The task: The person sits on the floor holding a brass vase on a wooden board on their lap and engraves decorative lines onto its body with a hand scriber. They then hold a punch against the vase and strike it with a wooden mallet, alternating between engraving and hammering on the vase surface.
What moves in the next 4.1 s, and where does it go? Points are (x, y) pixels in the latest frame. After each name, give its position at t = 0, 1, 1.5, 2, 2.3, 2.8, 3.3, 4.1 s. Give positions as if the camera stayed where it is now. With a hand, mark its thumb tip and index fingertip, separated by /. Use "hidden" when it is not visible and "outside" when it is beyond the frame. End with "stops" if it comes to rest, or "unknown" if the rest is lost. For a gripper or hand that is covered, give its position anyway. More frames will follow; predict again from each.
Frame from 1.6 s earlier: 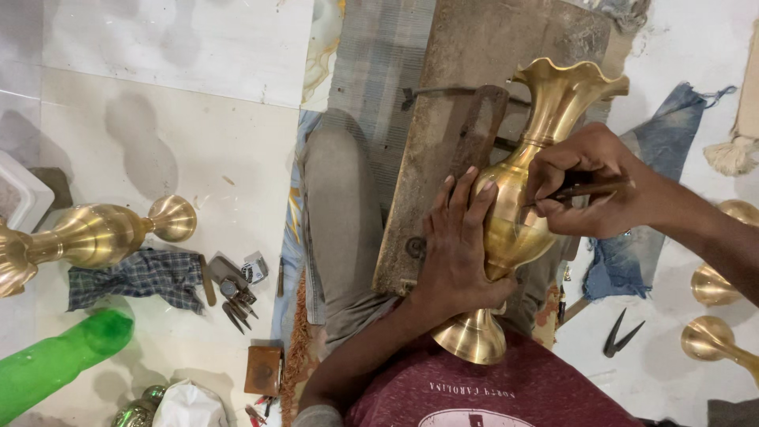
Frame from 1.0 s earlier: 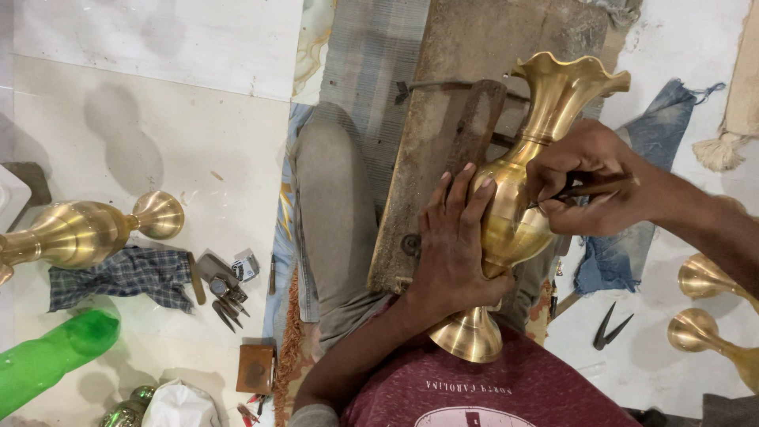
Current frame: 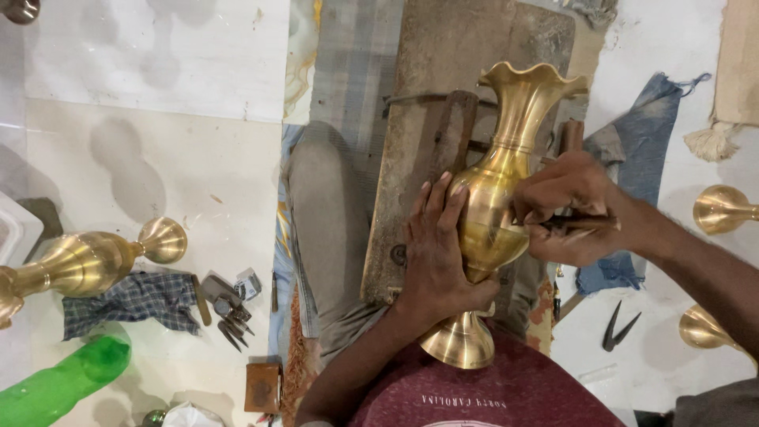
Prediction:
hand scriber: (569, 223) (563, 246) (566, 256) (563, 262) (559, 267) (554, 275) (550, 278) (548, 229)
right hand: (525, 228)/(548, 224) (528, 238)/(554, 238) (533, 242)/(556, 246) (524, 244)/(552, 252) (521, 253)/(552, 260) (517, 252)/(548, 264) (509, 257)/(535, 269) (513, 221)/(525, 224)

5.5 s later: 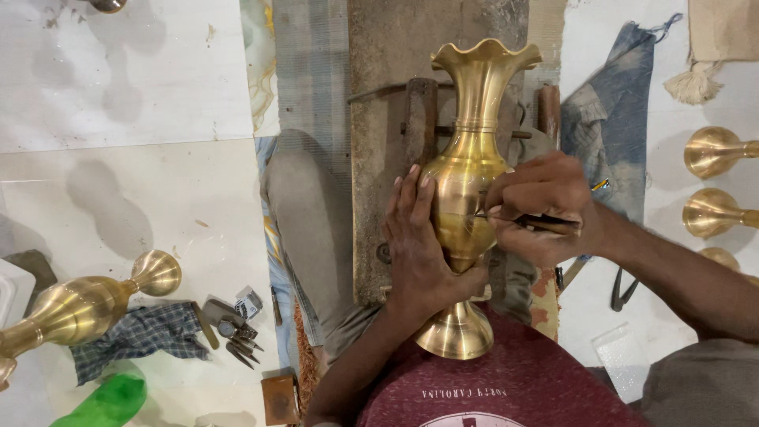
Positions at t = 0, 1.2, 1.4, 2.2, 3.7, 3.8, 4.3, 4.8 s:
hand scriber: (531, 221) (540, 239) (544, 243) (537, 200) (527, 230) (529, 231) (528, 233) (522, 242)
left hand: (481, 261)/(426, 180) (478, 263)/(422, 180) (475, 258)/(421, 177) (472, 256)/(408, 172) stops
right hand: (502, 218)/(519, 218) (503, 232)/(521, 231) (506, 236)/(528, 238) (536, 199)/(538, 204) (512, 212)/(513, 221) (516, 210)/(517, 222) (513, 212)/(514, 222) (498, 221)/(499, 229)

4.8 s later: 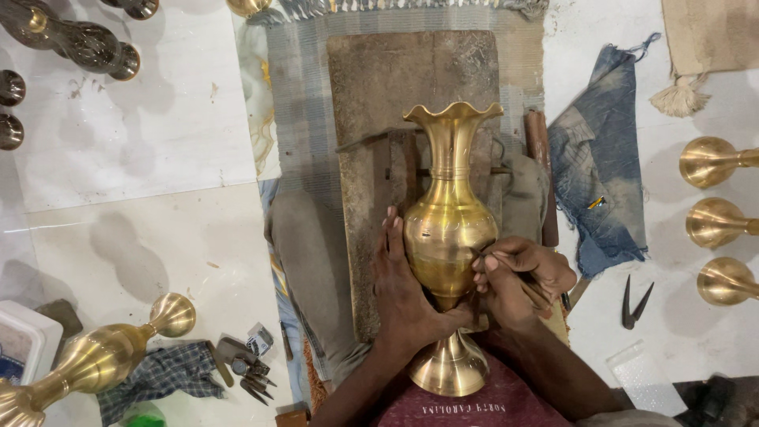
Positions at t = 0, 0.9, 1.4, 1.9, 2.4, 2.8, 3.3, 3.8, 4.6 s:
hand scriber: (515, 275) (520, 282) (515, 285) (517, 290) (519, 287) (508, 228) (492, 212) (503, 211) (512, 242)
left hand: (473, 298)/(395, 221) (470, 305)/(393, 219) (474, 303)/(394, 219) (476, 301)/(395, 218) (478, 299)/(396, 217) (472, 295)/(398, 216) (477, 299)/(419, 224) stops
right hand: (490, 255)/(491, 263) (484, 259)/(483, 263) (477, 262)/(497, 272) (478, 273)/(500, 282) (481, 270)/(501, 278) (476, 235)/(487, 235) (464, 231)/(487, 223) (472, 232)/(500, 220) (478, 254)/(493, 247)

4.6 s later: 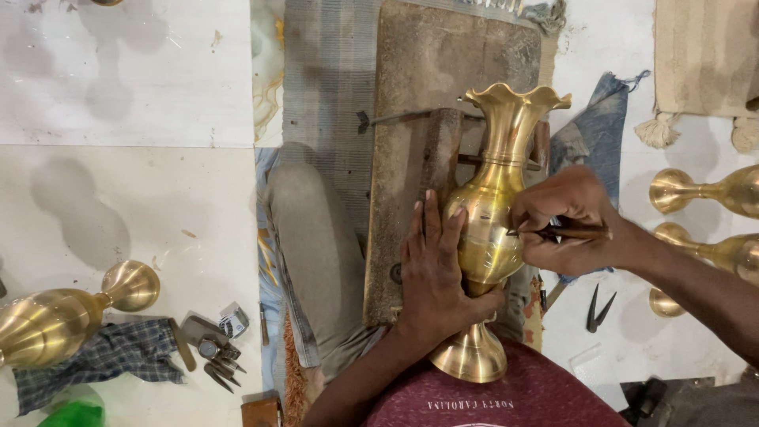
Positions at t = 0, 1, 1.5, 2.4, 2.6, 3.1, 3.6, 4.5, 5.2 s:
hand scriber: (560, 232) (563, 269) (555, 284) (550, 262) (550, 264) (549, 266) (544, 269) (561, 253) (557, 213)
right hand: (521, 241)/(540, 236) (530, 248)/(556, 260) (519, 260)/(548, 275) (529, 232)/(535, 245) (532, 233)/(537, 244) (528, 239)/(533, 251) (522, 242)/(529, 254) (528, 232)/(535, 241) (519, 223)/(547, 221)

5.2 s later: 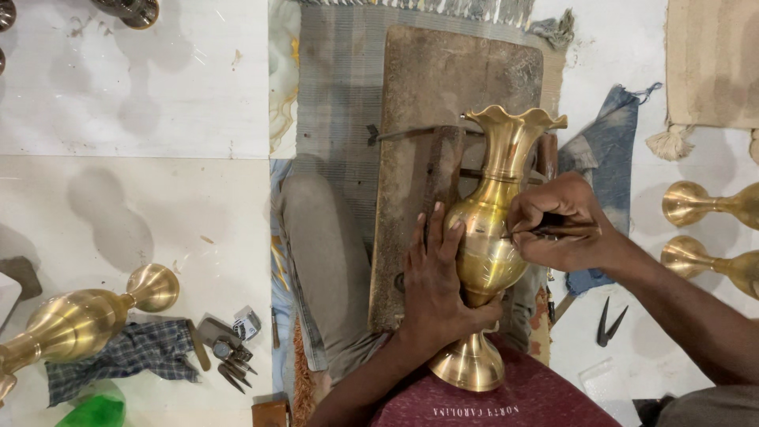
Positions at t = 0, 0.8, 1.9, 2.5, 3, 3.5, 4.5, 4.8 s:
brass vase with fluted rim: (489, 244) (486, 244) (484, 243) (476, 238) (478, 235) stops
hand scriber: (555, 230) (561, 253) (549, 254) (570, 254) (559, 226) (535, 225) (552, 204) (540, 214)
left hand: (495, 302)/(457, 222) (495, 302)/(457, 221) (490, 292)/(451, 216) (483, 284)/(440, 206) (486, 280)/(440, 206) stops
right hand: (517, 239)/(546, 237) (518, 251)/(553, 251) (549, 251)/(551, 246) (569, 254)/(575, 249) (567, 231)/(569, 227) (542, 224)/(541, 224) (565, 205)/(562, 205) (548, 210)/(545, 211)

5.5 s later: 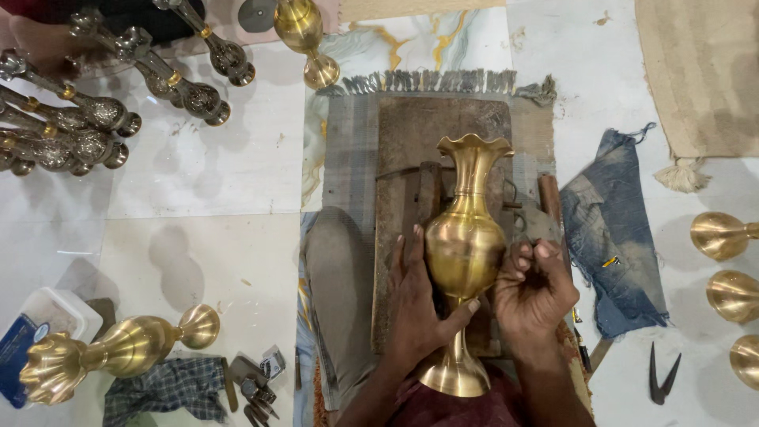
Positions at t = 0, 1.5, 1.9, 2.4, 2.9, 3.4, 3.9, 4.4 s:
hand scriber: (536, 250) (533, 249) (535, 250) (533, 167) (541, 182) (608, 256) hidden hidden
thin grey cord: (412, 170) (412, 170) (412, 170) (412, 170) (438, 158) (478, 254) (483, 284) (480, 284)
left hand: (475, 302)/(414, 229) (476, 317)/(422, 239) (471, 314)/(416, 241) (396, 200)/(389, 182) (412, 133)/(406, 121) (413, 221)/(400, 242) (330, 291)/(398, 261) (483, 404)/(485, 387)
right hand: (541, 250)/(544, 249) (537, 248)/(539, 247) (542, 251)/(543, 250) (523, 163)/(526, 152) (509, 178)/(511, 182) (596, 257)/(587, 251) (544, 238)/(538, 224) (553, 178)/(530, 193)

